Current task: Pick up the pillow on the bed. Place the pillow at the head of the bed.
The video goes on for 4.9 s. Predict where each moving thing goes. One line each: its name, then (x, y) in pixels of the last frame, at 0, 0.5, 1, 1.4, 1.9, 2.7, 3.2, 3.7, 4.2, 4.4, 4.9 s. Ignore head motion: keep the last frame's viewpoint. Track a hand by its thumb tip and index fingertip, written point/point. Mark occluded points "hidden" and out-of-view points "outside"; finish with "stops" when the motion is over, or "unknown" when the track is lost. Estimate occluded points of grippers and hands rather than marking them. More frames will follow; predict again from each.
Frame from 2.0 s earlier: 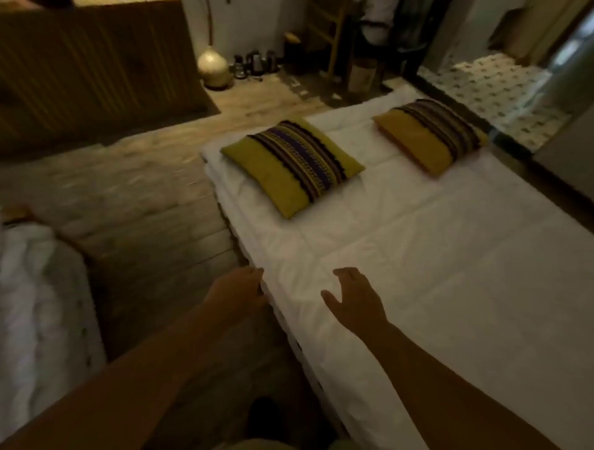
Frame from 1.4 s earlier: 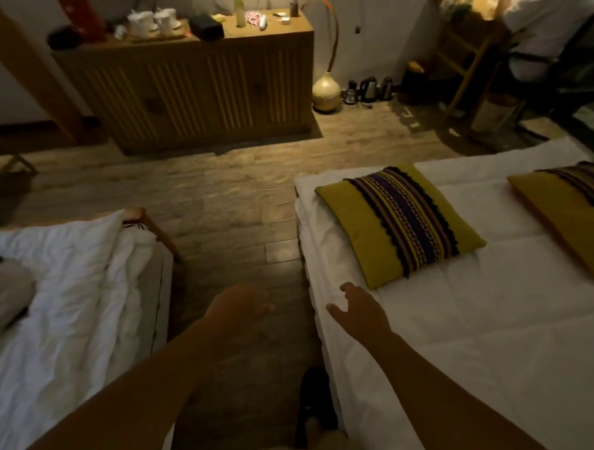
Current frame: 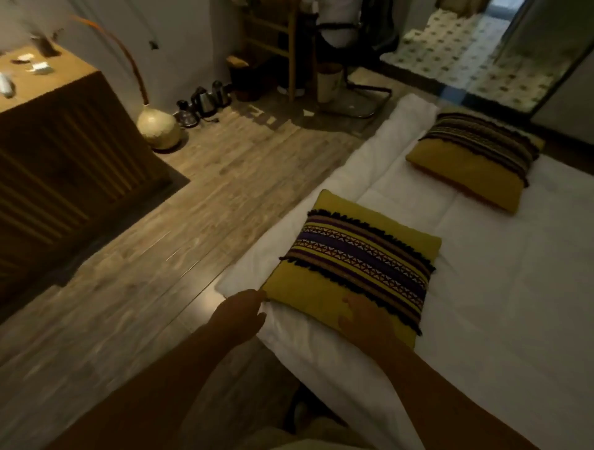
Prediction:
olive-yellow pillow with purple patterned band: (355, 267) (355, 267) (357, 269) (351, 276) (351, 274) (371, 279) (366, 275) (366, 278) (367, 283) (368, 284) (367, 267)
left hand: (266, 310)/(264, 289) (315, 258)/(317, 250) (320, 247)/(315, 236) (325, 247)/(309, 232) (324, 240)/(318, 230) (379, 218)/(386, 207) (367, 225)/(369, 215) (336, 241)/(325, 229) (331, 251)/(312, 242) (331, 250)/(312, 250) (339, 217)/(325, 214)
right hand: (339, 314)/(346, 297) (393, 297)/(404, 288) (397, 289)/(417, 290) (399, 286)/(420, 295) (399, 285)/(411, 294) (369, 319)/(366, 332) (384, 328)/(397, 347) (424, 279)/(445, 290) (413, 272)/(437, 282) (412, 271)/(435, 284) (427, 267)/(431, 279)

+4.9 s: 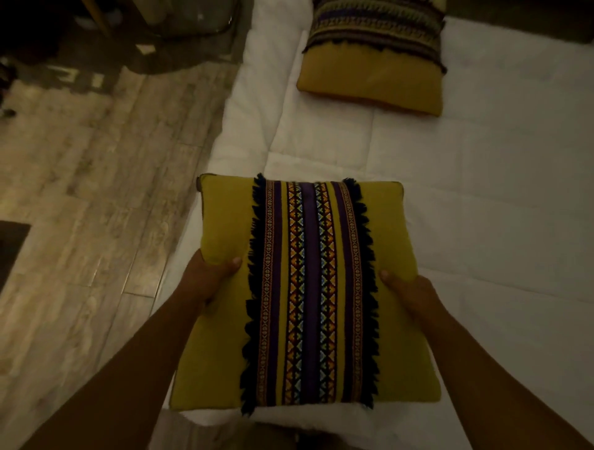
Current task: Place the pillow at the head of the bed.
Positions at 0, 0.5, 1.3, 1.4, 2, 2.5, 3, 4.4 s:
olive-yellow pillow with purple patterned band: (310, 286) (342, 325) outside outside outside outside outside outside
left hand: (242, 257)/(223, 247) (232, 271)/(211, 221) outside outside outside outside outside outside
right hand: (382, 270)/(391, 279) (473, 312)/(458, 300) outside outside unknown

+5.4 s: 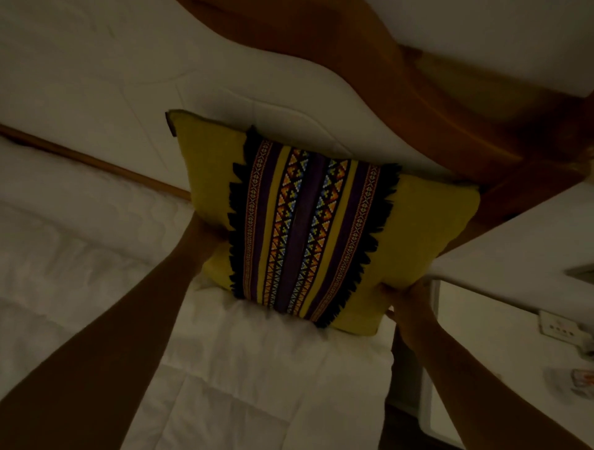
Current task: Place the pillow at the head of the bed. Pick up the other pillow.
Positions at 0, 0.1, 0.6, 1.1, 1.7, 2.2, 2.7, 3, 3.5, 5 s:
left hand: (244, 231)/(230, 197) (245, 230)/(228, 199) (212, 332)/(199, 304) outside unknown
right hand: (377, 283)/(396, 261) (379, 282)/(396, 261) (343, 347)/(350, 339) outside unknown

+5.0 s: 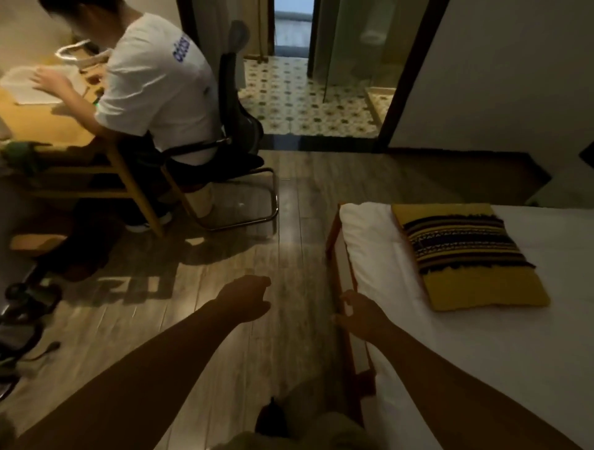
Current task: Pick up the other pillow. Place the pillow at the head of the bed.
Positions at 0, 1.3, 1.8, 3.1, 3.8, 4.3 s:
left hand: (269, 302)/(268, 278) (345, 114)/(348, 111) (393, 108)/(399, 109) (525, 184)/(532, 198) (502, 218)/(508, 229) (501, 236)/(513, 258)
right hand: (337, 317)/(341, 302) (372, 125)/(378, 127) (406, 126)/(409, 130) (484, 190)/(480, 209) (447, 227)/(439, 240) (433, 248)/(413, 258)

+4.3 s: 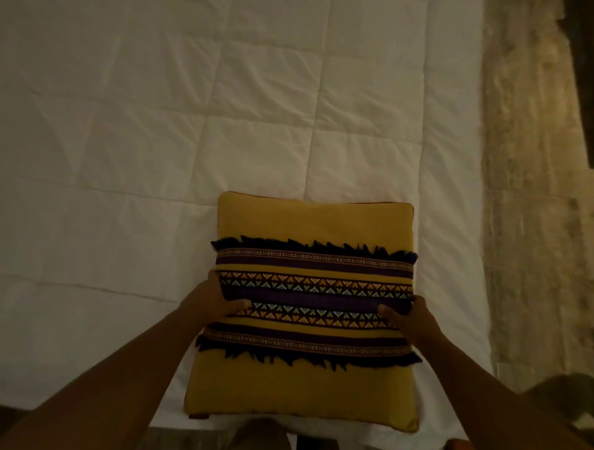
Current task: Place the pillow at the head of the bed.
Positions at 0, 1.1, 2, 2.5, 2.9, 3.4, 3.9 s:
mustard-orange pillow with purple patterned band: (313, 302) (311, 320) (304, 338) (295, 305) (300, 293) (304, 287) (299, 295)
left hand: (255, 306)/(225, 273) (240, 320)/(236, 291) (217, 371)/(206, 334) (256, 374)/(237, 362) (289, 372)/(267, 368) (292, 358)/(272, 361) (233, 385)/(224, 380)
right hand: (376, 307)/(399, 301) (388, 320)/(395, 296) (385, 302)/(388, 277) (339, 239)/(347, 214) (319, 227)/(323, 199) (319, 225)/(327, 195) (345, 250)/(355, 226)

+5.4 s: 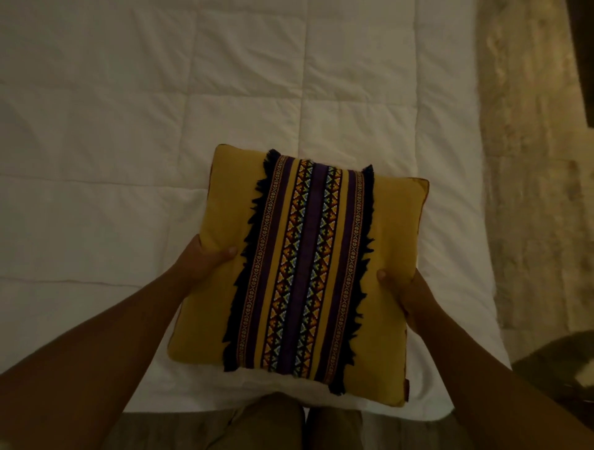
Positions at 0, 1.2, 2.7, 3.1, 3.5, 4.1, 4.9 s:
mustard-orange pillow with purple patterned band: (304, 267) outside outside outside outside outside outside
left hand: (238, 247)/(227, 237) outside unknown
right hand: (377, 272)/(384, 261) outside outside outside outside outside outside

